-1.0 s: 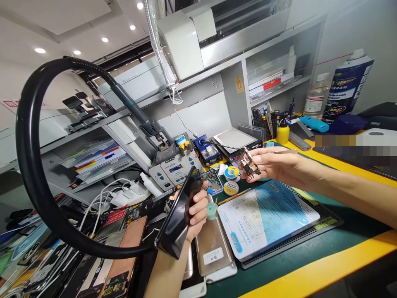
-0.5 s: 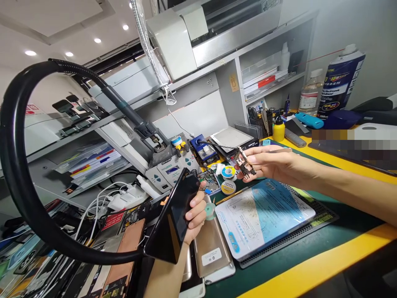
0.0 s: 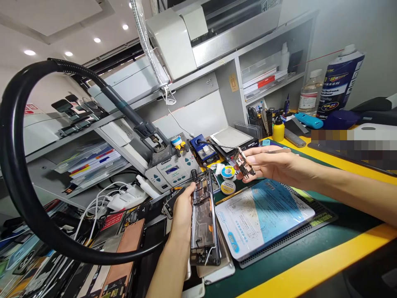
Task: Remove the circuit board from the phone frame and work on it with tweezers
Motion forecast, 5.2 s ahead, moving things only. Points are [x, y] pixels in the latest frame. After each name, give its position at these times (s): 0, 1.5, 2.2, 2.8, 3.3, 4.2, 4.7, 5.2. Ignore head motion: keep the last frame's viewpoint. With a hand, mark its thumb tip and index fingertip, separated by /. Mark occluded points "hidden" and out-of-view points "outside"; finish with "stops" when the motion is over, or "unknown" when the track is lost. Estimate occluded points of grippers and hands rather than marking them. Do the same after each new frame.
black phone frame with exposed internals: [203, 219] [194, 205] [195, 198] [189, 190] [191, 196] [194, 197] [198, 198] [201, 199]
phone circuit board: [244, 164] [242, 165] [242, 167] [240, 171] [240, 172] [236, 180] [238, 199] [242, 208]
metal tweezers: hidden hidden hidden hidden hidden [263, 173] [261, 198] [263, 203]
left hand: [197, 181]/[204, 183] [183, 182]/[203, 182] [191, 178]/[190, 182] [198, 182]/[173, 174] [197, 183]/[179, 172] [176, 181]/[198, 172] [184, 180]/[200, 172] [201, 189]/[206, 178]
right hand: [246, 161]/[238, 159] [244, 160]/[239, 161] [243, 162]/[237, 165] [242, 166]/[236, 169] [242, 167]/[236, 168] [244, 194]/[230, 170] [253, 212]/[230, 185] [256, 220]/[232, 193]

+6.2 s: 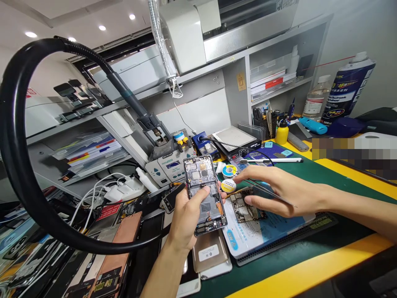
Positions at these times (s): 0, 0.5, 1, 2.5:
black phone frame with exposed internals: [205, 194] [206, 195] [206, 195] [228, 187]
metal tweezers: [268, 191] [274, 183] [275, 182] [272, 172]
left hand: [213, 186]/[213, 180] [213, 186]/[216, 181] [214, 186]/[219, 182] [230, 178]/[228, 174]
right hand: [249, 201]/[234, 184] [246, 183]/[238, 175] [246, 182]/[237, 174] [244, 185]/[236, 177]

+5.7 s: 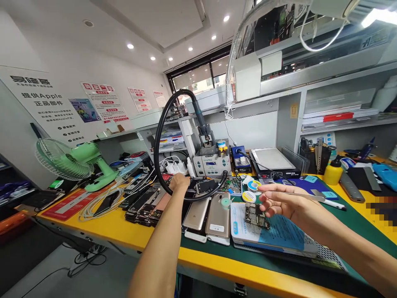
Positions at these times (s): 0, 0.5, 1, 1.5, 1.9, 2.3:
phone circuit board: [256, 217] [256, 217] [256, 217] [257, 214] [253, 200] [249, 194]
metal tweezers: [298, 195] [304, 189] [294, 171] [282, 179] [283, 186] [272, 188]
right hand: [263, 192]/[257, 188] [268, 185]/[264, 182] [269, 173]/[273, 183] [264, 175]/[270, 188] [260, 183]/[260, 187] [259, 192]/[256, 187]

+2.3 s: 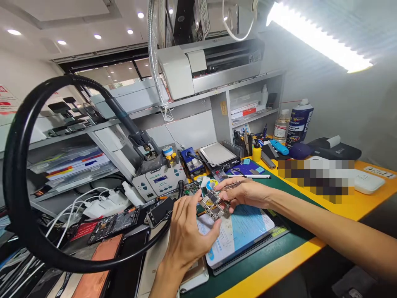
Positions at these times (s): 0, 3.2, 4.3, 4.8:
phone circuit board: [213, 203] [222, 213] [224, 209] hidden
left hand: [214, 217]/[203, 190] [208, 207]/[210, 211] unknown

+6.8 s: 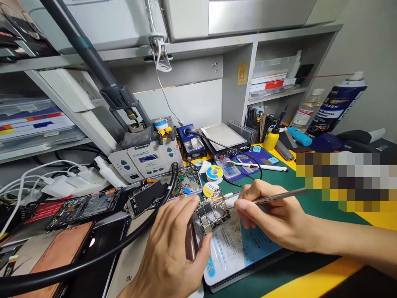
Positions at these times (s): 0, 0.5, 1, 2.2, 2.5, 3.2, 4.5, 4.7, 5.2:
phone circuit board: [212, 214] [220, 218] [221, 219] [223, 219] [222, 219] [222, 220] [223, 220] stops
metal tweezers: [265, 199] [293, 238] [294, 240] [291, 247] [290, 245] [290, 246] [295, 237] [294, 229] [299, 226]
left hand: [201, 229]/[199, 201] [205, 237]/[206, 209] [207, 238]/[210, 212] [208, 236]/[210, 211] [208, 237]/[209, 212] [208, 236]/[209, 212] [208, 236]/[211, 212] [209, 237]/[212, 213] [209, 235]/[217, 219]
right hand: [238, 203]/[249, 213] [244, 229]/[246, 232] [243, 231]/[244, 233] [252, 233]/[244, 237] [251, 231]/[244, 235] [247, 230]/[242, 234] [255, 225]/[248, 226] [254, 217]/[245, 217] [252, 215]/[243, 214]

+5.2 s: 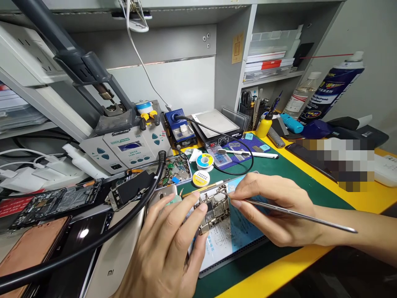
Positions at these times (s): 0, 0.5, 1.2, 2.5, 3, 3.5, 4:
phone circuit board: [213, 208] [212, 208] [211, 208] [215, 217] [227, 209] stops
metal tweezers: [290, 213] [288, 217] [271, 184] [269, 196] [275, 202] [269, 210] [267, 210]
left hand: [196, 225]/[204, 208] [195, 225]/[205, 208] [193, 225]/[197, 200] [193, 226]/[202, 212] [247, 221]/[242, 232] [244, 230]/[239, 237] [243, 227]/[238, 242]
right hand: [241, 203]/[231, 203] [237, 205]/[227, 203] [237, 193]/[228, 196] [241, 208]/[239, 216] [249, 233]/[254, 240] [246, 244]/[250, 248] [244, 240]/[248, 249]

